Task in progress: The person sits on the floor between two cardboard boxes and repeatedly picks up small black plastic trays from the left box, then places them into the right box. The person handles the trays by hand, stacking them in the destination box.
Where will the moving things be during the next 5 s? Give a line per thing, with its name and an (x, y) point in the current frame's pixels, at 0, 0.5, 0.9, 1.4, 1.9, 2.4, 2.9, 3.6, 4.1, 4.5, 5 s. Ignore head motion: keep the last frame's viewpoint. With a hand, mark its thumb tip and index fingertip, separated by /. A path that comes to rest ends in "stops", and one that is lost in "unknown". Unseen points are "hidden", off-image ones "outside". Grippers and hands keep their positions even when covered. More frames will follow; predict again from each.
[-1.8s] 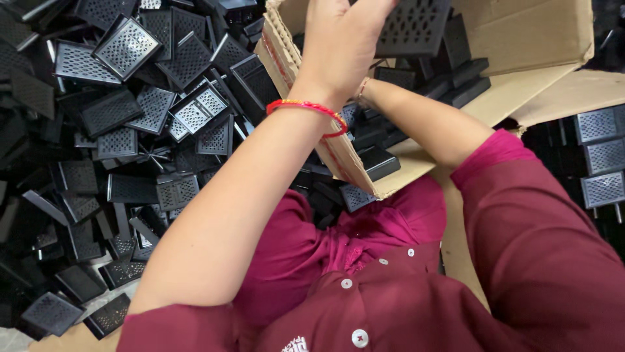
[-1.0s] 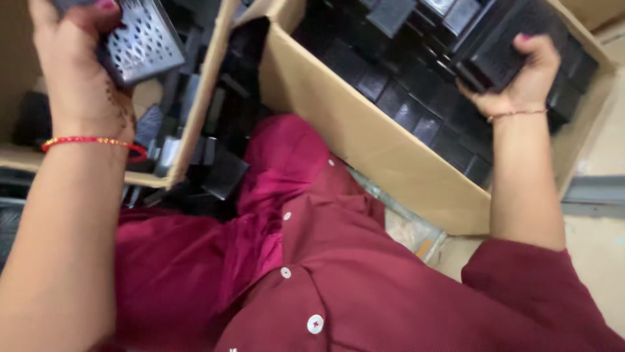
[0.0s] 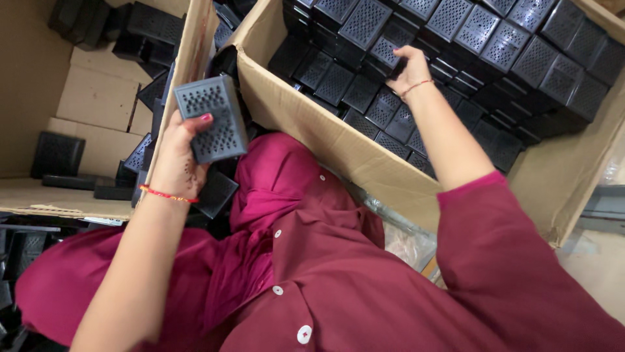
open cardboard box with loose trays: (93, 103) (93, 103) (93, 103) (93, 103) (93, 103) (93, 103) (93, 103) (93, 103) (93, 103) (70, 94) (61, 105)
stack of black perforated trays: (212, 119) (216, 116) (213, 117) (231, 119) (238, 121) (353, 99) (397, 32) (400, 27) (408, 18) stops
stack of black perforated trays: (388, 54) (395, 37) (395, 37) (395, 37) (395, 37) (395, 37) hidden hidden hidden hidden hidden
left hand: (206, 120)/(206, 98) (214, 118)/(213, 97) (214, 119)/(210, 97) (232, 119)/(227, 96) (241, 122)/(234, 96) (346, 105)/(326, 66) (268, 96)/(253, 63) (227, 95)/(218, 68) (90, 31)/(102, 31) (156, 91)/(138, 79) (208, 88)/(190, 45)
right hand: (394, 47)/(385, 42) (377, 81)/(368, 66) (339, 68)/(331, 39) (314, 61)/(305, 37) (318, 70)/(307, 50) (362, 122)/(356, 100) (393, 33)/(397, 40) (377, 68)/(380, 53) (267, 83)/(254, 61) (206, 136)/(179, 107) (213, 147)/(192, 118)

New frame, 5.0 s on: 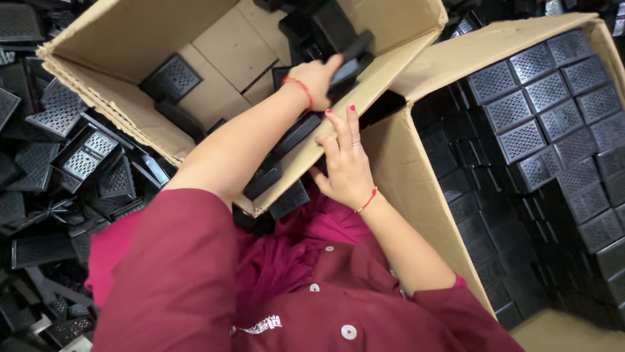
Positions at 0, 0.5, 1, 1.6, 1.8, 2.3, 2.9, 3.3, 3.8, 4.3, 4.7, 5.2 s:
open cardboard box with loose trays: (239, 78) (225, 58) stops
stack of black plastic trays: (347, 70) (315, 58) (374, 72) (380, 87) (379, 89) (393, 97) (373, 227) (370, 230) (363, 224) (422, 230) outside (528, 214)
black perforated tray: hidden hidden hidden (289, 91) (285, 86) (319, 49) hidden hidden hidden hidden hidden hidden
left hand: (324, 100)/(334, 56) (290, 79)/(299, 18) (309, 29)/outside (272, 109)/(274, 76) (273, 105)/(273, 75) (332, 59)/(328, 19) (357, 242)/(366, 183) (348, 250)/(365, 184) (338, 253)/(361, 185) (397, 235)/(400, 169) (459, 232)/(458, 156) (451, 177)/(449, 125)
right hand: (314, 169)/(320, 140) (322, 130)/(348, 87) (384, 67)/(383, 45) (402, 88)/(393, 55) (398, 88)/(390, 56) (412, 88)/(406, 67) (355, 238)/(408, 187) (342, 248)/(396, 201) (341, 238)/(367, 198) (395, 252)/(450, 212) (604, 298)/(601, 256) (535, 212)/(498, 210)

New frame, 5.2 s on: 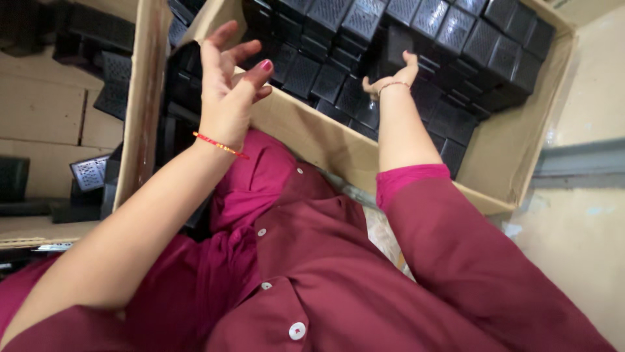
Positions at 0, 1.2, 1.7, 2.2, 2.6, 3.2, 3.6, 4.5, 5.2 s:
stack of black plastic trays: (394, 54) (379, 50) (379, 50) (379, 50) (379, 50) hidden hidden hidden hidden
black perforated tray: hidden hidden (114, 30) outside (410, 52) (398, 51) (395, 49) hidden hidden
black perforated tray: hidden hidden hidden hidden hidden (127, 103) (133, 94) (359, 47) (375, 40)
right hand: (407, 48)/(389, 71) (267, 47)/(260, 31) (240, 159)/(230, 152) (222, 59)/(234, 14) (408, 60)/(406, 65) (398, 70)/(405, 63) (399, 70)/(407, 61) (360, 73)/(355, 72) (392, 45)/(396, 38)

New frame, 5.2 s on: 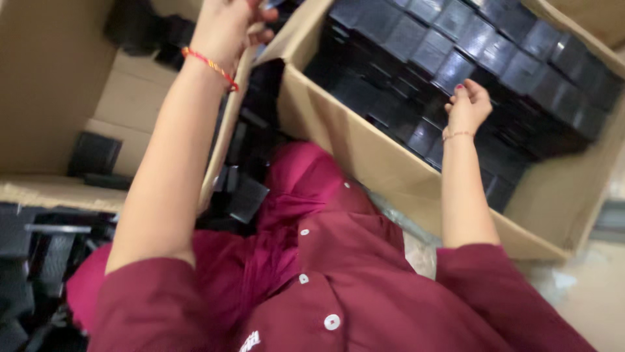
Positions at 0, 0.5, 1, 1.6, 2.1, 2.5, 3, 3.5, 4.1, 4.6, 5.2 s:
open cardboard box with loose trays: (117, 98) (130, 98) (128, 107) (127, 100) (150, 123) (142, 120) (134, 98) stops
stack of black plastic trays: (132, 24) (136, 30) (156, 31) outside (215, 11) (207, 11) (222, 21) (495, 135) (447, 102) (451, 105) (457, 111)
bunch of black perforated trays: hidden hidden hidden hidden hidden (199, 80) (150, 38) (276, 48) (298, 79) (349, 120) (352, 113)
left hand: (268, 2)/outside (99, 15)/(106, 22) (120, 0)/(135, 6) outside (193, 20)/(161, 14) (207, 77)/(197, 82) (131, 10)/(127, 23) (253, 16)/(262, 16) (291, 67)/(294, 55) (345, 111)/(337, 87) (327, 108)/(328, 91)
right hand: (455, 81)/(459, 75) (207, 43)/(204, 36) (219, 60)/(214, 45) (226, 15)/outside (220, 47)/outside (216, 44)/outside (224, 44)/outside (509, 130)/(500, 129) (455, 100)/(438, 111) (454, 103)/(453, 81) (379, 118)/(375, 113)

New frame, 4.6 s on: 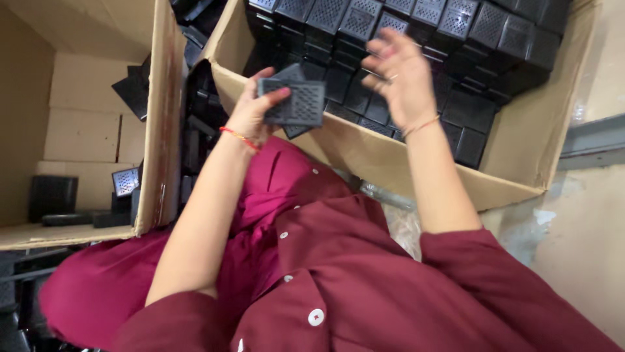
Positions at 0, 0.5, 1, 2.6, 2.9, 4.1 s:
bunch of black perforated trays: (292, 101) (292, 94) (282, 89) hidden hidden hidden
left hand: (282, 93)/(272, 70) (261, 93)/(263, 77) (260, 72)/(247, 67) unknown
right hand: (390, 57)/(388, 35) (322, 92)/(318, 87) (303, 99)/(311, 84) (450, 28)/(464, 29) (391, 7)/outside (246, 54)/(261, 11)

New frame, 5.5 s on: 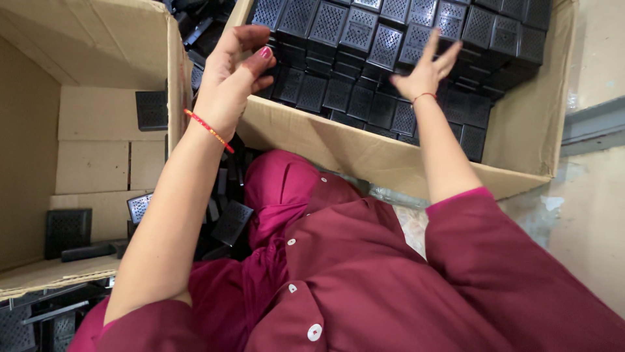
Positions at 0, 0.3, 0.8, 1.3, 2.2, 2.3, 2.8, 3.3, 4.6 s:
open cardboard box with loose trays: (88, 147) (88, 147) (88, 147) (88, 147) (88, 147) (88, 147) (120, 175) (126, 184) (114, 165)
stack of black plastic trays: (152, 110) (152, 110) (152, 110) (152, 110) (152, 110) (152, 110) (163, 93) (173, 83) (106, 86)
left hand: (266, 54)/(266, 32) (268, 55)/(268, 35) (363, 98)/(370, 91) (367, 94)/(376, 82) (126, 87)/(134, 82) (120, 109)/(124, 97) (171, 87)/(130, 85) (191, 95)/(144, 64) (98, 75)/(110, 69)
right hand: (396, 72)/(439, 27) (405, 75)/(401, 37) (442, 49)/(440, 22) (424, 105)/(420, 80) (322, 62)/(318, 61) (241, 88)/(231, 83) (188, 100)/(174, 101) (186, 106)/(175, 107) (181, 109)/(163, 99)

